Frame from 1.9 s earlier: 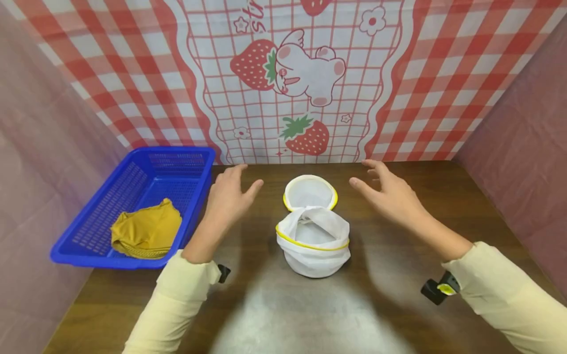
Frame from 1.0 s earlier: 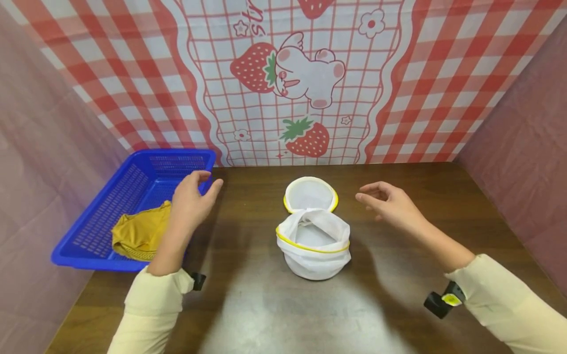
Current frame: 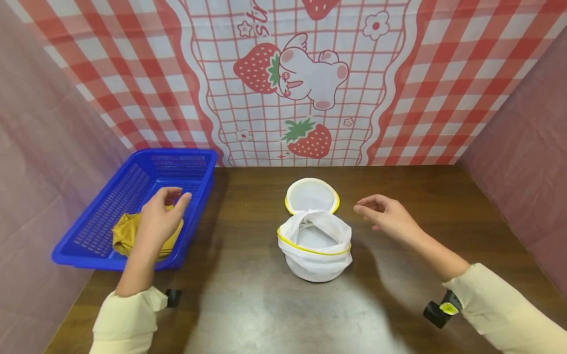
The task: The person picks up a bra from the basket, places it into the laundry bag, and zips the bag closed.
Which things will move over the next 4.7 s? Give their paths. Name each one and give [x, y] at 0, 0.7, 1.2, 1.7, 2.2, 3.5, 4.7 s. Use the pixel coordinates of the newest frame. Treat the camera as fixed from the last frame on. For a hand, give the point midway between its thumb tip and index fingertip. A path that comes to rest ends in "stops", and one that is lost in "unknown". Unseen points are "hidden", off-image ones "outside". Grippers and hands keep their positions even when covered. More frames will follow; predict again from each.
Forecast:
mustard yellow bra: [133, 234] [133, 234] [133, 234] [133, 234] [133, 234] [133, 234] [151, 231]
left hand: [192, 191] [179, 197] [170, 199] [157, 202] [147, 204] [132, 212] [137, 225]
right hand: [361, 207] [360, 212] [359, 214] [357, 218] [353, 224] [347, 228] [346, 230]

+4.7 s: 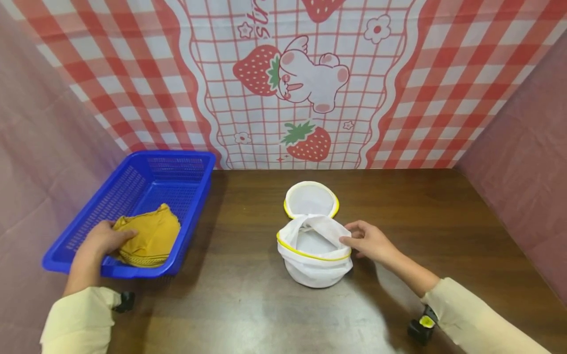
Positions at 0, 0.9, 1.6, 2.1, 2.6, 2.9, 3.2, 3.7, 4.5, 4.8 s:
mustard yellow bra: [148, 237] [146, 235] [144, 224] [142, 216] [146, 208] [148, 203] [147, 199] [156, 194] [174, 191] [182, 191]
left hand: [133, 229] [133, 230] [128, 222] [125, 215] [128, 204] [130, 200] [129, 196] [138, 188] [157, 182] [165, 183]

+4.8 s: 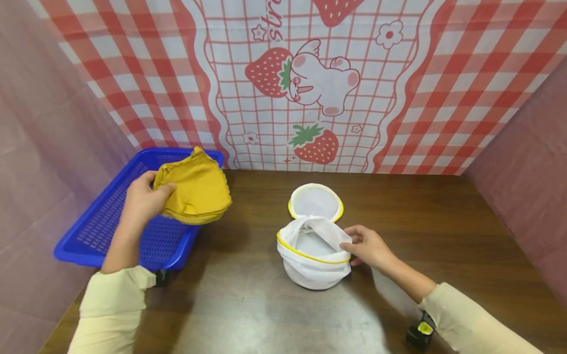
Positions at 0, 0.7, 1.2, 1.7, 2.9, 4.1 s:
mustard yellow bra: [194, 188] [209, 190] [222, 189] [234, 190] [273, 198] [298, 204]
left hand: [175, 180] [191, 180] [205, 179] [217, 179] [257, 182] [282, 187]

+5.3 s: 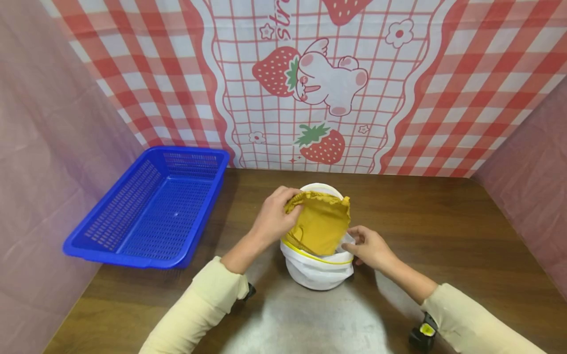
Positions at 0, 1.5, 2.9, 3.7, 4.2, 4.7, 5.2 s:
mustard yellow bra: [318, 223] [325, 229] [324, 236] [326, 237] [325, 234] [319, 234] [317, 233]
left hand: [308, 200] [319, 209] [323, 218] [325, 223] [322, 219] [302, 212] [298, 219]

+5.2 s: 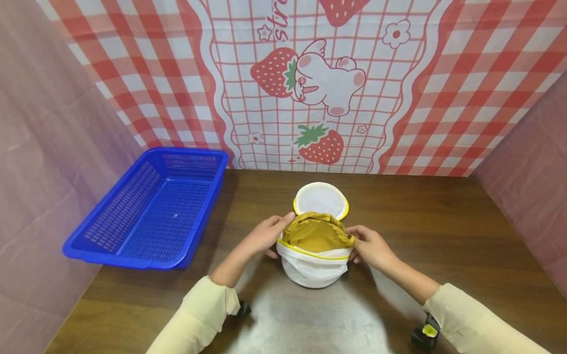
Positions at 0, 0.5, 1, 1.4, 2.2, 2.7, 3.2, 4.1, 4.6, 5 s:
left hand: [297, 219] [302, 224] [306, 227] [309, 229] [315, 226] [317, 230] [310, 231] [310, 230] stops
right hand: [352, 236] [349, 230] [347, 226] [344, 225] [341, 230] [343, 236] [355, 233] [345, 235] [342, 244] [341, 244]

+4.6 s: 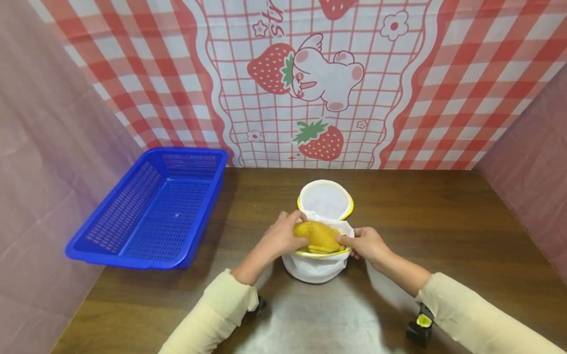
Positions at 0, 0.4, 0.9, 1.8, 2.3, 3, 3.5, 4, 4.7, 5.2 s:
left hand: [313, 230] [314, 226] [299, 219] [296, 223] [315, 219] [322, 229] [321, 234] [320, 234] [316, 228] [295, 225]
right hand: [343, 241] [342, 240] [336, 240] [333, 240] [332, 240] [345, 231] [351, 225] [352, 223] [353, 222] [352, 217]

